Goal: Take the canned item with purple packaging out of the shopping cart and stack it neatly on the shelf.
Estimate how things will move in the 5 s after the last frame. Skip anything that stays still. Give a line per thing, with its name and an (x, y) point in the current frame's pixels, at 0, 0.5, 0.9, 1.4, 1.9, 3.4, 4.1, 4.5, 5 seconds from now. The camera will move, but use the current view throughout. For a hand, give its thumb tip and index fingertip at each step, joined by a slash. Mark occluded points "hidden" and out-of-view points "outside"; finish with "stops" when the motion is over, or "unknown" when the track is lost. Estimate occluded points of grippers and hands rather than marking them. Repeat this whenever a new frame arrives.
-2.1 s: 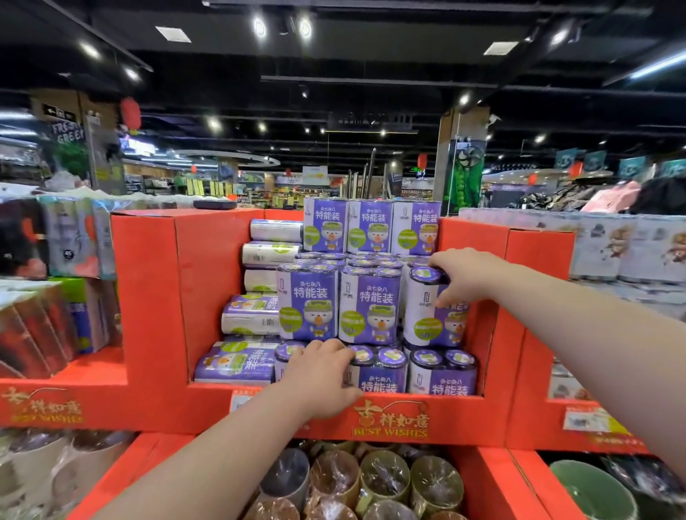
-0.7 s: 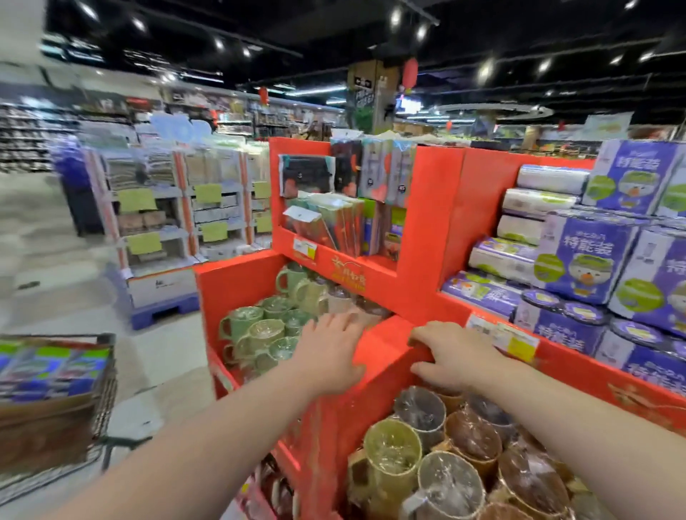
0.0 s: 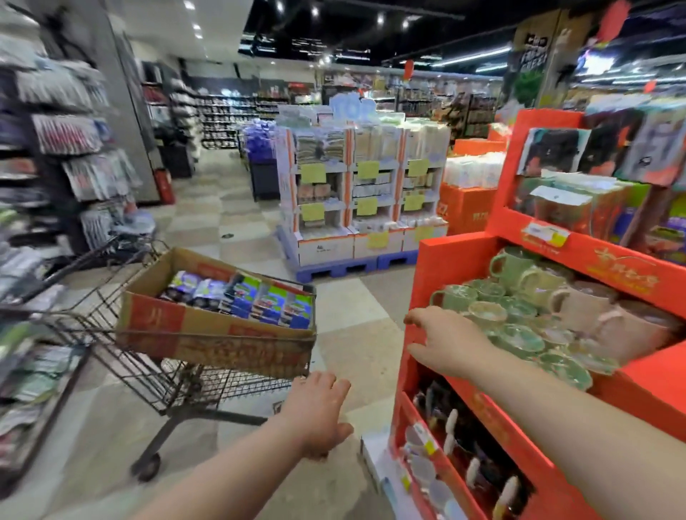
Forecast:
purple twin-roll pack: (182, 285) (182, 285) (182, 285) (182, 285) (182, 285) (180, 286) (184, 276) (204, 273) (255, 291)
purple twin-roll pack: (210, 293) (210, 293) (210, 293) (210, 293) (210, 293) (205, 300) (213, 283) (234, 278) (285, 310)
left hand: (354, 419)/(348, 375) (251, 371)/(245, 341) (239, 304)/(231, 285) (220, 309)/(213, 294) (191, 298)/(191, 287) (187, 289)/(170, 291) (192, 276)/(181, 278) (208, 266)/(205, 272) (258, 289)/(266, 289)
right hand: (403, 341)/(400, 313) (307, 390)/(304, 373) (292, 358)/(288, 354) (261, 291)/(261, 286) (226, 271)/(231, 266) (210, 291)/(224, 288) (208, 273)/(222, 271) (230, 267)/(247, 262) (285, 295)/(304, 294)

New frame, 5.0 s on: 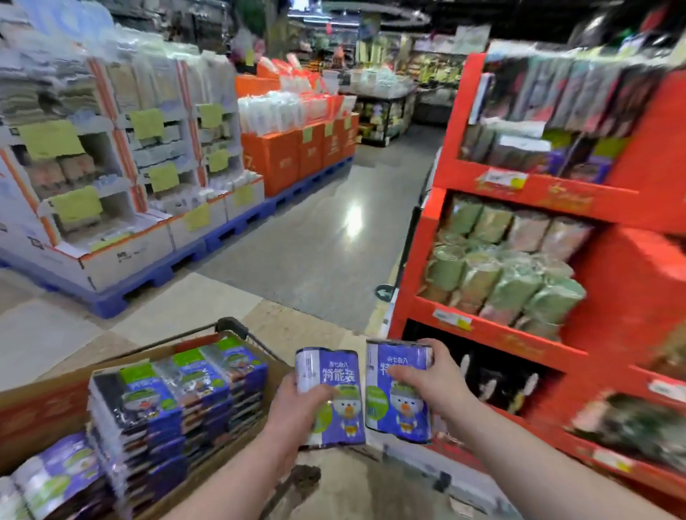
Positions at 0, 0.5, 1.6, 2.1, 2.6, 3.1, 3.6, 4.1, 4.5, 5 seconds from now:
purple twin-roll pack: (330, 397) (650, 432) outside outside outside outside outside outside outside outside
purple twin-roll pack: (399, 390) outside outside outside outside outside outside outside outside outside
left hand: (342, 392)/(329, 379) (675, 429)/(617, 399) outside outside outside outside outside outside outside outside
right hand: (390, 371)/(409, 351) outside outside outside outside outside outside outside outside outside

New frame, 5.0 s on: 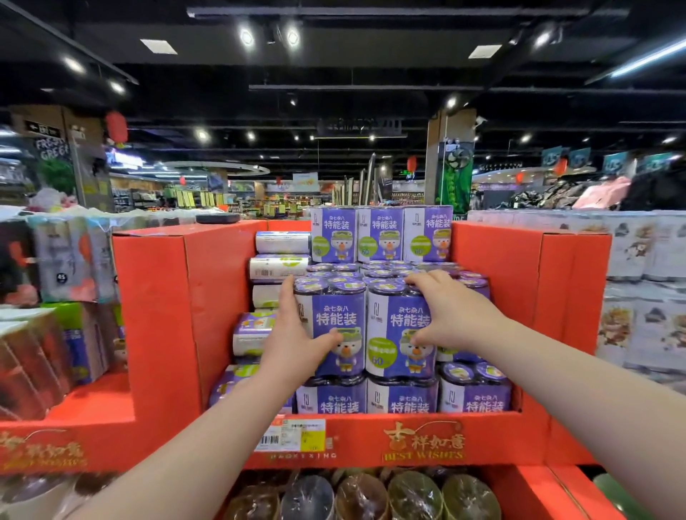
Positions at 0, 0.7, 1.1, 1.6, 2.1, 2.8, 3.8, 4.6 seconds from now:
left hand: (339, 334)/(290, 272) (323, 375)/(299, 329) (257, 496)/(238, 432) outside unknown
right hand: (409, 339)/(404, 273) (382, 357)/(370, 312) outside/(302, 501) outside unknown

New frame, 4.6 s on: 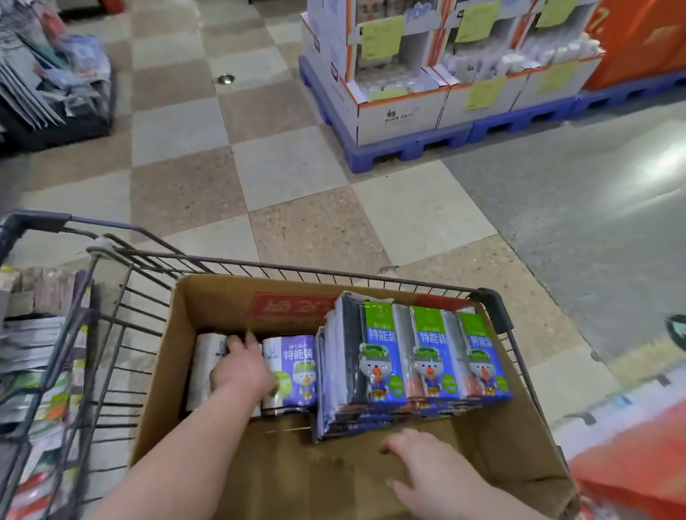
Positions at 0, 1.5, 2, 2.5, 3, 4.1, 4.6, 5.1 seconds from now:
purple twin-roll pack: (214, 372) (420, 402) (431, 400) (539, 482) hidden hidden hidden hidden
purple twin-roll pack: (290, 372) (292, 373) (283, 370) (424, 405) outside hidden hidden hidden
left hand: (263, 363)/(244, 329) (299, 365)/(267, 368) (288, 358)/(258, 356) (428, 388)/(400, 364) unknown
right hand: (379, 473)/(370, 436) (419, 391)/(425, 378) (429, 390)/(437, 381) (535, 472)/(545, 457) unknown

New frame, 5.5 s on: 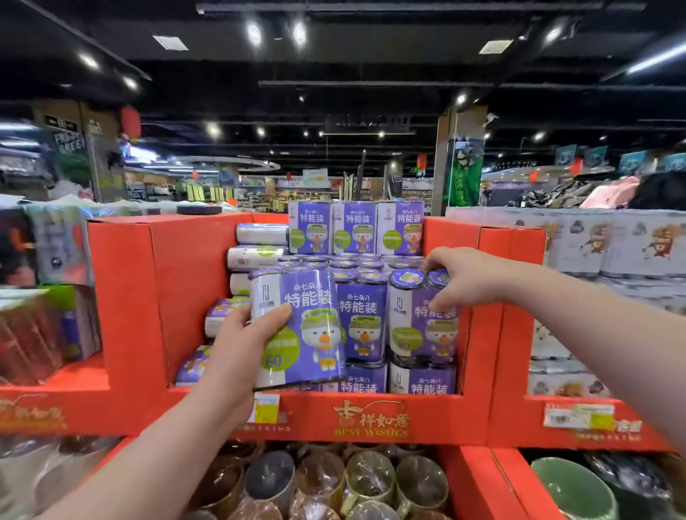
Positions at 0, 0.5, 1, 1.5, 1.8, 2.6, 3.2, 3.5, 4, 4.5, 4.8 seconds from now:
purple twin-roll pack: (424, 315) (420, 320) (411, 330) (411, 330) (411, 330) (411, 330) (411, 330) (411, 330) hidden hidden hidden
purple twin-roll pack: (298, 326) (299, 317) (328, 237) (318, 222) (308, 223) (306, 226) (302, 228) (302, 228) hidden hidden hidden
left hand: (291, 308)/(286, 301) (292, 299)/(288, 293) (316, 243)/(290, 223) (305, 295)/(294, 267) (306, 290)/(295, 261) (307, 294)/(295, 265) (251, 330)/(215, 294) (126, 406)/(74, 350) unknown
right hand: (426, 304)/(421, 268) (433, 301)/(417, 274) (327, 212)/(329, 199) (312, 210)/(322, 187) (307, 211)/(317, 187) (312, 220)/(321, 192) (248, 283)/(244, 272) (155, 416)/(152, 392) unknown

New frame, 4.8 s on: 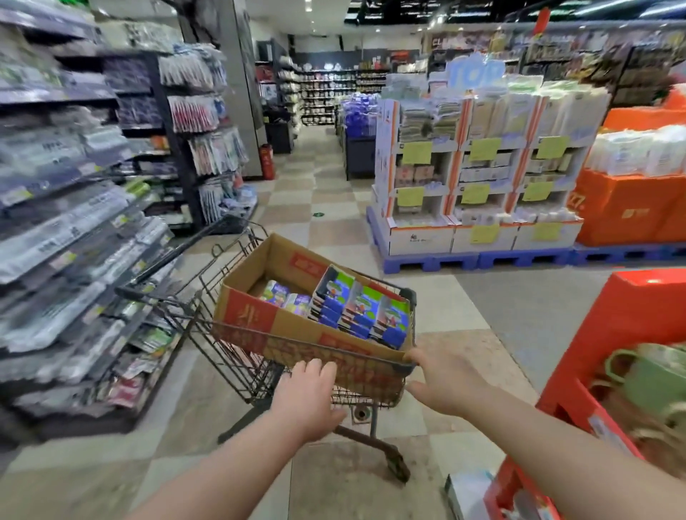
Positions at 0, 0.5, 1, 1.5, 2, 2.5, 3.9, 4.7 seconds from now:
purple twin-roll pack: (275, 293) (275, 293) (275, 293) (275, 293) (275, 293) (276, 295) (260, 309) (282, 276)
purple twin-roll pack: (298, 305) (298, 305) (298, 305) (298, 305) (299, 298) (297, 311) (284, 317) (311, 279)
left hand: (347, 405)/(333, 363) (341, 309)/(326, 283) (307, 296)/(300, 278) (289, 291)/(284, 278) (283, 290)/(274, 283) (279, 293)/(265, 294) (266, 308)/(254, 309) (283, 275)/(279, 277)
right hand: (402, 378)/(398, 359) (400, 366)/(395, 355) (348, 309)/(348, 302) (308, 296)/(310, 294) (291, 294)/(297, 295) (292, 300)/(305, 303) (282, 304)/(297, 310) (303, 270)/(313, 267)

